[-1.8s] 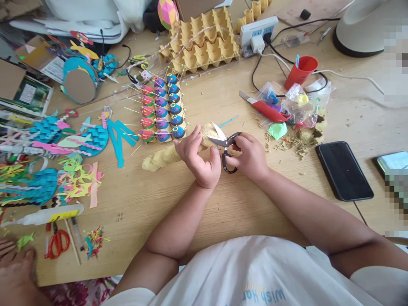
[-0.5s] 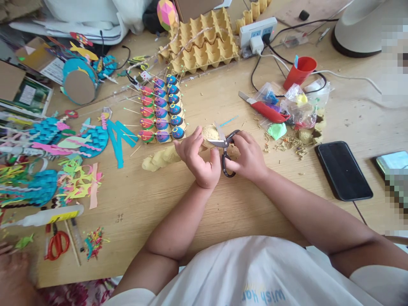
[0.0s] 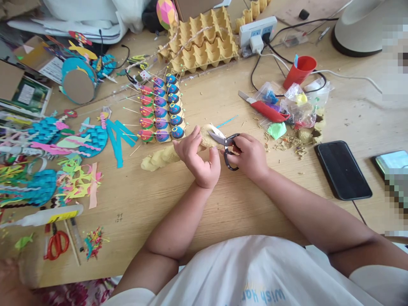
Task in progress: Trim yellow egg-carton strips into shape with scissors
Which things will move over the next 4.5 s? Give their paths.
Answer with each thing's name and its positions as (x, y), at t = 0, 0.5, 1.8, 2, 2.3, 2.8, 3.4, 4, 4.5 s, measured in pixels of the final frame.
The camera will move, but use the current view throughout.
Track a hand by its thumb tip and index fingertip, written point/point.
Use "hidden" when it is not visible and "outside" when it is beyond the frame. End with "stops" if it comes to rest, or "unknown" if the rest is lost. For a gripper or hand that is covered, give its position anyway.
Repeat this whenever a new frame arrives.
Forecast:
yellow egg-carton strip: (172, 153) (176, 152) (196, 145) (199, 144) (204, 141) (191, 147) (184, 141) stops
black-handled scissors: (226, 144) (243, 136) (256, 123) (259, 121) (264, 120) (260, 122) (228, 140) (227, 145) (227, 145)
left hand: (211, 147)/(201, 135) (216, 149)/(209, 137) (242, 159)/(242, 161) (251, 165)/(249, 173) (233, 144)/(243, 163) (204, 139)/(218, 130) (175, 131)/(193, 118) (173, 133)/(197, 124) (174, 134)/(195, 122)
right hand: (220, 148)/(231, 151) (226, 145)/(228, 137) (236, 136)/(238, 133) (240, 137)/(241, 135) (248, 132)/(247, 133) (241, 137)/(241, 135) (222, 151)/(225, 142) (219, 158)/(227, 144) (217, 154)/(231, 149)

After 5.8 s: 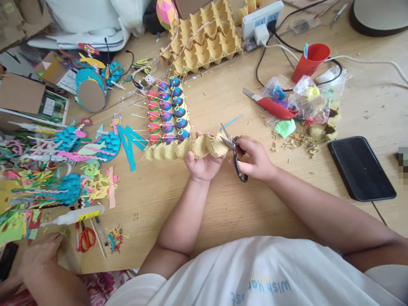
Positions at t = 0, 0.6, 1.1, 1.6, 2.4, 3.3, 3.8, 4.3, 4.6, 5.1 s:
yellow egg-carton strip: (186, 148) (186, 147) (175, 136) (169, 138) (170, 137) (171, 138) (171, 136) (172, 137) (174, 136) (188, 146)
black-handled scissors: (234, 149) (245, 136) (234, 156) (233, 158) (234, 158) (232, 158) (231, 159) (231, 160) (237, 147) (241, 139)
left hand: (185, 142)/(201, 129) (179, 141)/(201, 130) (169, 139)/(200, 132) (173, 137)/(199, 135) (170, 139)/(199, 136) (174, 138)/(199, 138) (173, 138)/(198, 139) (172, 138)/(199, 138) (170, 139)/(203, 136) (175, 137)/(198, 122)
right hand: (225, 162)/(241, 157) (233, 143)/(238, 149) (226, 166)/(231, 165) (227, 168)/(230, 166) (228, 168)/(232, 167) (227, 171)/(236, 168) (225, 172)/(237, 167) (226, 170)/(235, 169) (231, 155)/(237, 160) (230, 155)/(230, 153)

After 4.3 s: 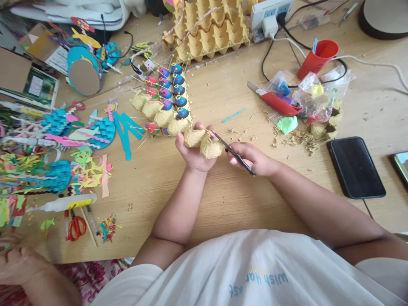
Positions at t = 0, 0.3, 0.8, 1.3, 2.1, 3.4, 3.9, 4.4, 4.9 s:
yellow egg-carton strip: (173, 124) (175, 124) (189, 135) (191, 135) (197, 149) hidden hidden (193, 150) (193, 142)
black-handled scissors: (233, 152) (240, 139) (245, 131) (242, 133) (269, 118) (244, 132) (244, 131) (245, 130) (256, 122)
left hand: (173, 125)/(201, 128) (171, 127)/(205, 126) (176, 124)/(200, 111) (175, 124)/(202, 111) (237, 145)/(220, 116) unknown
right hand: (227, 161)/(235, 162) (234, 147)/(238, 153) (232, 147)/(232, 146) (229, 153)/(231, 140) (260, 121)/(254, 135) (254, 130)/(233, 152) (255, 131)/(234, 151) (243, 131)/(238, 152) (256, 122)/(242, 139)

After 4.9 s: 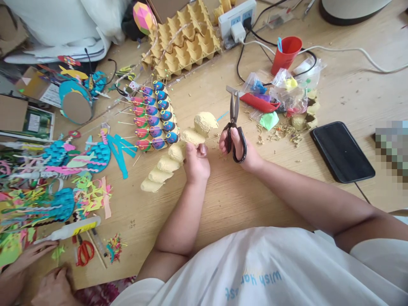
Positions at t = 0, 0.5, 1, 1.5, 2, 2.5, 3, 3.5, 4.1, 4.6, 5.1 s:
black-handled scissors: (233, 125) (222, 138) (224, 137) (223, 137) (225, 135) (224, 134) (226, 135) (225, 136) (225, 136) (222, 135) (222, 137)
right hand: (231, 125)/(226, 142) (213, 149)/(222, 141) (215, 150)/(224, 140) (213, 147)/(227, 143) (213, 144)/(228, 140) (212, 143)/(228, 143) (213, 143)/(227, 142) (214, 144)/(228, 143) (213, 142)/(229, 146) (214, 148)/(220, 144) (215, 148)/(225, 143)

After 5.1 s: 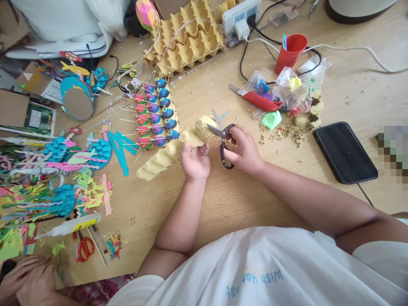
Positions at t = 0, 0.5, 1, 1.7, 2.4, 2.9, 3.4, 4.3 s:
yellow egg-carton strip: (175, 149) (173, 149) (174, 148) (170, 153) (151, 157) (151, 156) (142, 151) (124, 139)
black-handled scissors: (224, 135) (222, 135) (228, 132) (232, 131) (221, 139) (221, 139) (220, 140) (218, 144)
left hand: (180, 139)/(196, 141) (173, 137)/(195, 145) (178, 139)/(196, 145) (184, 136)/(194, 141) (177, 136)/(182, 138) (172, 137)/(179, 138) unknown
right hand: (217, 146)/(226, 142) (214, 143)/(229, 144) (216, 143)/(225, 140) (216, 143)/(224, 134) (220, 146)/(224, 138) (222, 146)/(228, 145) (219, 150)/(226, 148) (217, 152)/(221, 144)

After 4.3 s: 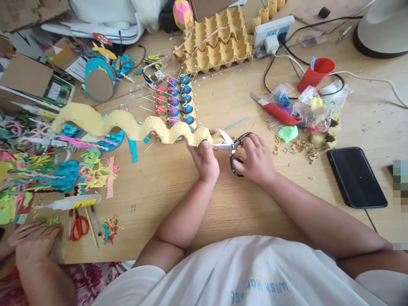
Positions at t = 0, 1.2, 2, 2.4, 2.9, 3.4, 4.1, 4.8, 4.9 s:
yellow egg-carton strip: (148, 127) (148, 128) (147, 117) (161, 104) (175, 94) (185, 89) (189, 90) (202, 89) (203, 89)
black-handled scissors: (233, 147) (233, 146) (241, 143) (245, 142) (230, 155) (230, 154) (233, 152) (237, 148) (237, 148)
left hand: (202, 142)/(195, 127) (201, 140)/(194, 127) (200, 136)/(193, 127) (199, 139)/(199, 128) (195, 139)/(201, 126) (192, 139)/(202, 123) (195, 133)/(208, 125) unknown
right hand: (230, 155)/(236, 148) (230, 151)/(238, 151) (231, 146)/(243, 152) (231, 151)/(237, 144) (226, 159)/(233, 155) (228, 156)/(234, 153) (230, 154)/(238, 154) (232, 152)/(244, 155) (233, 152)/(244, 155)

